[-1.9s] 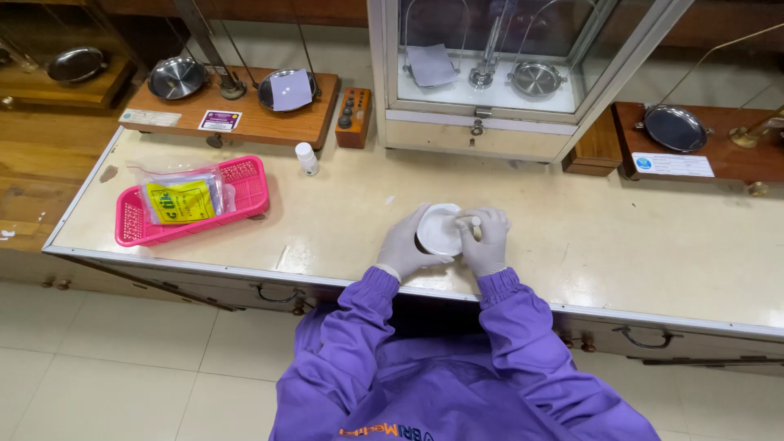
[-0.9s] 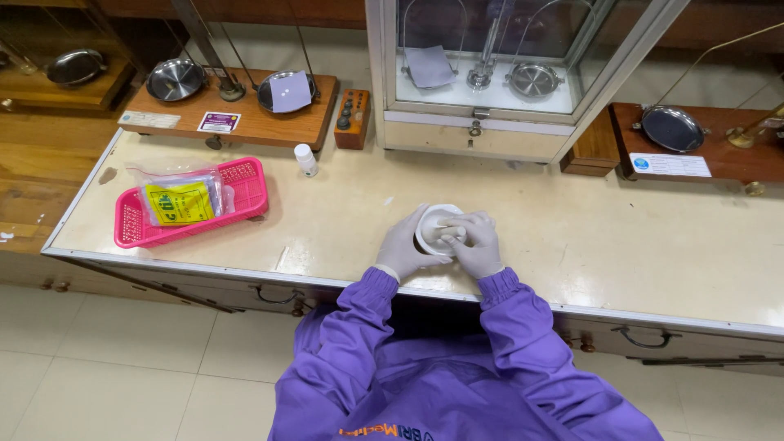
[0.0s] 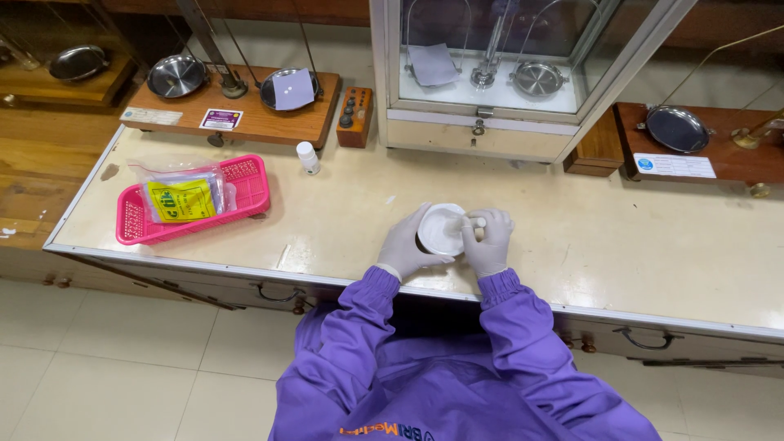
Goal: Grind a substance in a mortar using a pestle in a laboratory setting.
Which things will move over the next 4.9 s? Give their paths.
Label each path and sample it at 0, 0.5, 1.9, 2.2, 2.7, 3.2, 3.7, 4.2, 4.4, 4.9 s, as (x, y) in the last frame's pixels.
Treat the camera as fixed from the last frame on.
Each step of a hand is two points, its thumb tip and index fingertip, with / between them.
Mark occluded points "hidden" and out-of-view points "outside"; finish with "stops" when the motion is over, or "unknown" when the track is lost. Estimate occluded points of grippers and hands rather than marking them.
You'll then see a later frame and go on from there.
white ceramic pestle: (466, 224) (453, 222) (449, 230) (459, 235) (469, 229) (452, 232) (455, 230) (458, 228) (453, 235) (452, 234)
right hand: (463, 219)/(467, 219) (449, 222)/(453, 220) (447, 228)/(449, 228) (461, 226)/(457, 231) (464, 221)/(468, 223) (450, 229)/(455, 231) (453, 229)/(454, 228) (460, 224)/(459, 225) (453, 229)/(450, 231) (450, 229)/(449, 232)

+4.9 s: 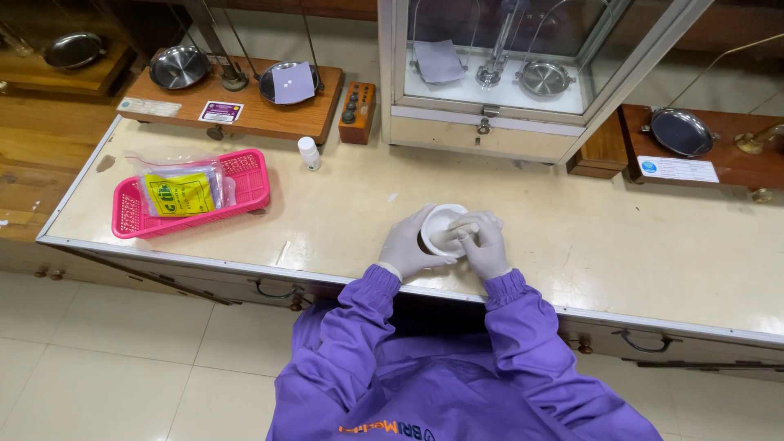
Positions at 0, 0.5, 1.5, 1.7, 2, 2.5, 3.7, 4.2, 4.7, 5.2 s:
white ceramic pestle: (456, 233) (452, 234) (455, 228) (462, 238) (471, 226) (461, 232) (463, 238) (454, 232) (454, 231) (462, 224)
left hand: (460, 265)/(441, 202) (456, 267)/(441, 210) (454, 268)/(435, 208) (453, 268)/(435, 207) (453, 267)/(436, 206) (454, 267)/(435, 206) (456, 267)/(438, 207) (454, 268)/(437, 207) (455, 264)/(432, 205) (422, 225)/(430, 207)
right hand: (454, 228)/(454, 231) (447, 232)/(451, 231) (449, 231)/(456, 225) (456, 231)/(460, 231) (469, 222)/(472, 223) (455, 230)/(461, 226) (462, 231)/(461, 231) (449, 234)/(450, 229) (452, 231)/(453, 227) (462, 224)/(462, 221)

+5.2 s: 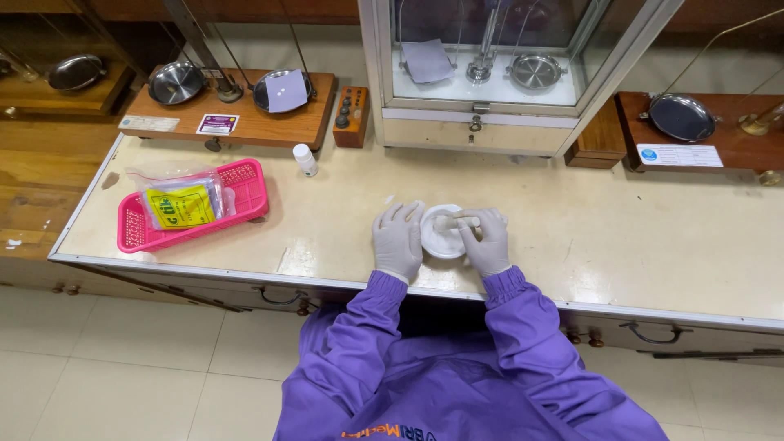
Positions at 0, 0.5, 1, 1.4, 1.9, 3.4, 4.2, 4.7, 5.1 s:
white ceramic pestle: (457, 222) (458, 224) (465, 222) (451, 234) (452, 231) (461, 240) stops
left hand: (418, 224)/(426, 206) (423, 225)/(423, 203) (439, 237)/(424, 202) (452, 269)/(424, 202) stops
right hand: (457, 222)/(457, 219) (458, 223)/(456, 220) (462, 219)/(465, 215) (447, 230)/(449, 230) (443, 234)/(446, 228) (460, 232)/(458, 235) (476, 227)/(465, 233) (470, 231)/(462, 232) (460, 234)/(459, 235)

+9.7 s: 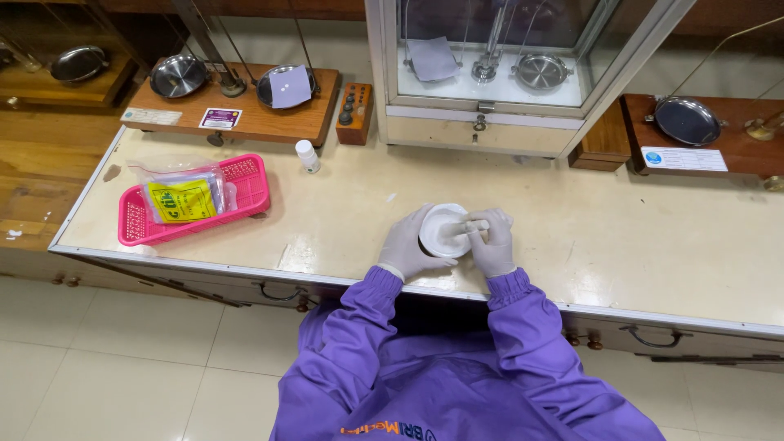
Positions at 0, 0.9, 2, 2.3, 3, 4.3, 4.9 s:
right hand: (466, 223)/(466, 224) (477, 223)/(476, 229) (471, 224)/(474, 224) (481, 221)/(483, 223) (468, 220)/(471, 218) (460, 227)/(462, 228) (454, 218)/(458, 217)

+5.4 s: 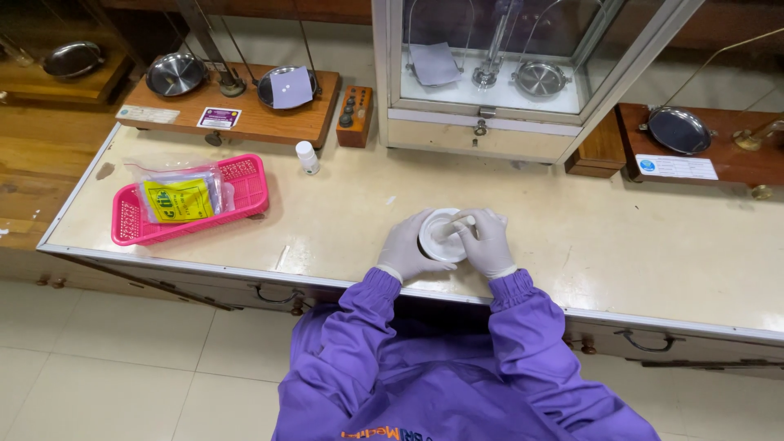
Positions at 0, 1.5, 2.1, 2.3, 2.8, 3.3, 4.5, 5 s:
white ceramic pestle: (454, 227) (478, 229) (466, 241) (463, 235) (460, 232) (459, 235) stops
right hand: (453, 224)/(455, 223) (487, 221)/(487, 223) (456, 238)/(462, 237) (460, 236)/(463, 233) (457, 234)/(460, 229) (456, 237)/(458, 233) (450, 240)/(451, 236) (461, 240)/(455, 241)

